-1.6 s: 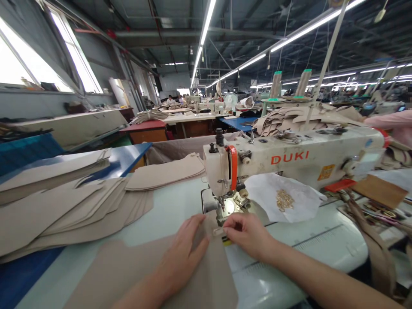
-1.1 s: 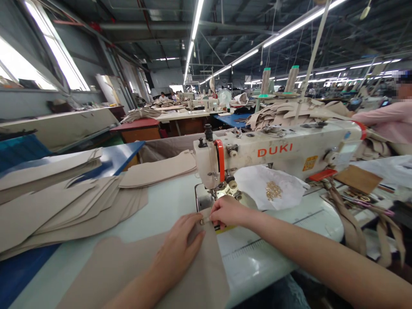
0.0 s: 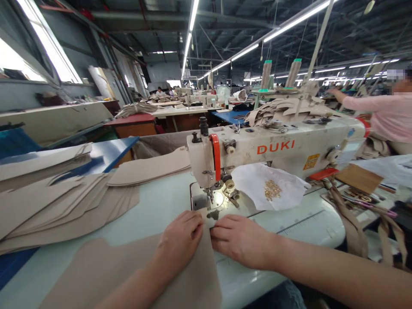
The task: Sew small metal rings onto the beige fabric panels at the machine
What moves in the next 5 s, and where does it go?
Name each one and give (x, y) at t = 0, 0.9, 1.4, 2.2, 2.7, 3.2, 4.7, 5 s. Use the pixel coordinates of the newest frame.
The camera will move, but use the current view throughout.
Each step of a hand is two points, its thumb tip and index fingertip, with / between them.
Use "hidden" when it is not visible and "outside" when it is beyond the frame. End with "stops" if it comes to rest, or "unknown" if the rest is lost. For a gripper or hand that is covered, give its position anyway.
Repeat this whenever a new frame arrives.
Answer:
beige fabric panel: (142, 273) (143, 267) (144, 267) (144, 266) (143, 271) (146, 263) (159, 240) (158, 243)
left hand: (199, 223)/(204, 230) (203, 222)/(206, 227) (203, 221)/(206, 228) (204, 222)/(206, 230) (200, 224)/(206, 228) (202, 222)/(208, 225) (209, 201)/(212, 204) (209, 201)/(212, 203)
right hand: (216, 253)/(218, 253) (209, 250)/(209, 252) (208, 250)/(208, 251) (208, 248)/(209, 248) (209, 240)/(208, 238) (210, 238)/(211, 235) (215, 217)/(214, 215) (216, 216)/(215, 215)

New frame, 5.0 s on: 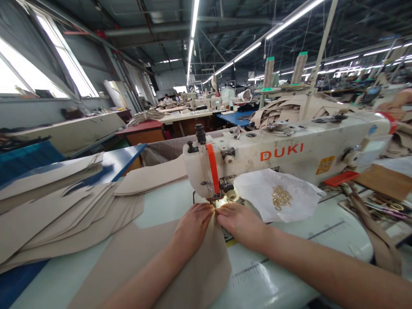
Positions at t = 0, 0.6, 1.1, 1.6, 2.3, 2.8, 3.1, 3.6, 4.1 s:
beige fabric panel: (160, 257) (155, 266) (157, 260) (162, 256) (162, 258) (159, 261) (157, 263) (162, 252) (163, 252)
left hand: (212, 210)/(215, 212) (213, 222)/(216, 224) (213, 220)/(213, 230) (213, 220)/(215, 227) (214, 222)/(216, 226) (213, 224)/(217, 228) (211, 227)/(218, 228) (213, 213)/(218, 217) (213, 213)/(218, 213)
right hand: (220, 226)/(219, 225) (219, 237)/(220, 235) (219, 258)/(221, 256) (219, 257)/(222, 256) (218, 257)/(223, 257) (218, 241)/(218, 240) (220, 242)/(217, 240) (220, 229)/(220, 226) (221, 227)/(220, 225)

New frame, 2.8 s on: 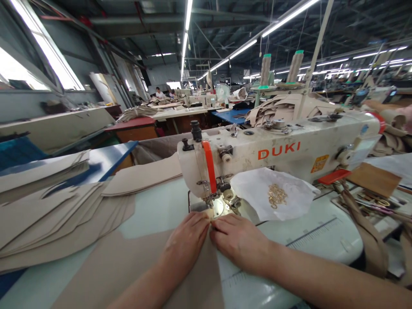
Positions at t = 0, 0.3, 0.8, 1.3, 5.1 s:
beige fabric panel: (151, 266) (148, 268) (155, 254) (156, 253) (144, 173)
left hand: (209, 224)/(213, 229) (207, 228)/(214, 228) (209, 213)/(214, 217) (209, 213)/(213, 213) (166, 181)/(157, 177)
right hand: (214, 241)/(214, 241) (216, 242)/(213, 240) (216, 229)/(216, 227) (217, 227)/(216, 225) unknown

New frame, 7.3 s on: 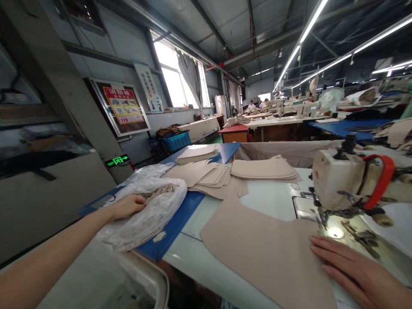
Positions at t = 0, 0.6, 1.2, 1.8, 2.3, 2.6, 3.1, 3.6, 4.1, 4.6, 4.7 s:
beige fabric panel: (270, 249) (272, 251) (272, 237) (286, 218) (262, 220) stops
small beige fabric strip: hidden hidden (249, 202) (285, 201) (284, 200) (282, 200) (285, 199) (292, 197) (305, 209) (320, 223) (321, 222)
small gold metal ring: hidden hidden hidden hidden hidden hidden outside outside outside (331, 226) (330, 227)
left hand: (144, 206)/(143, 208) (151, 192)/(145, 196) (246, 201)/(242, 202) (283, 202)/(281, 206) unknown
right hand: (325, 270)/(309, 250) (326, 271)/(311, 252) (318, 260)/(302, 236) outside outside outside outside outside outside/(408, 242) (333, 227)/(329, 228) (333, 226)/(330, 227)

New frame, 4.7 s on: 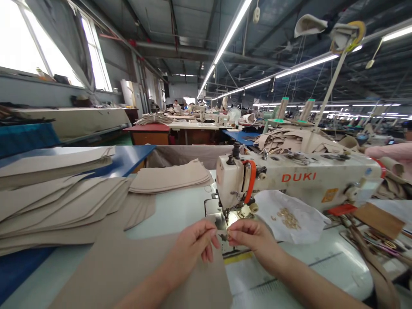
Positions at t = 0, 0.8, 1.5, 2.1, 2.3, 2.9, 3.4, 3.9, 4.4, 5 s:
beige fabric panel: (151, 270) (151, 270) (151, 270) (151, 270) (151, 270) (151, 270) (151, 270) (154, 270) (155, 287) (160, 285)
small beige fabric strip: (222, 232) (221, 236) (217, 240) (219, 234) (220, 233) (219, 236) (221, 236) (222, 238) (217, 238) (220, 234)
small gold metal ring: (228, 234) (217, 237) (215, 243) (216, 237) (217, 236) (216, 236) (218, 239) (217, 240) (213, 238) hidden
left hand: (218, 230)/(217, 241) (221, 233)/(214, 241) (217, 243)/(215, 244) (217, 240)/(214, 243) (220, 240)/(214, 241) (217, 239)/(213, 238) (218, 239)/(214, 239) (209, 240)/(211, 226) (214, 245)/(216, 240) (217, 239)/(220, 244)
right hand: (229, 234)/(229, 233) (224, 235)/(223, 236) (218, 246)/(219, 240) (223, 239)/(226, 242) (223, 239)/(225, 242) (224, 238)/(222, 239) (224, 238)/(222, 242) (226, 241)/(226, 244) (222, 240)/(222, 245) (223, 237)/(222, 242)

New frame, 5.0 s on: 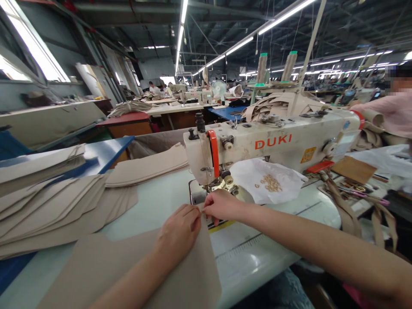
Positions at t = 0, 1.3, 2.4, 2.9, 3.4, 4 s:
beige fabric panel: (140, 268) (145, 255) (142, 264) (152, 253) (162, 234) (165, 230)
left hand: (198, 216)/(202, 220) (199, 216)/(203, 221) (199, 217)/(204, 220) (203, 211)/(209, 213) (209, 199)/(212, 199) (208, 197)/(212, 198)
right hand: (206, 213)/(205, 217) (207, 245)/(210, 243) (207, 233)/(206, 233) (211, 227)/(212, 225) (216, 213)/(216, 212) (215, 211)/(215, 210)

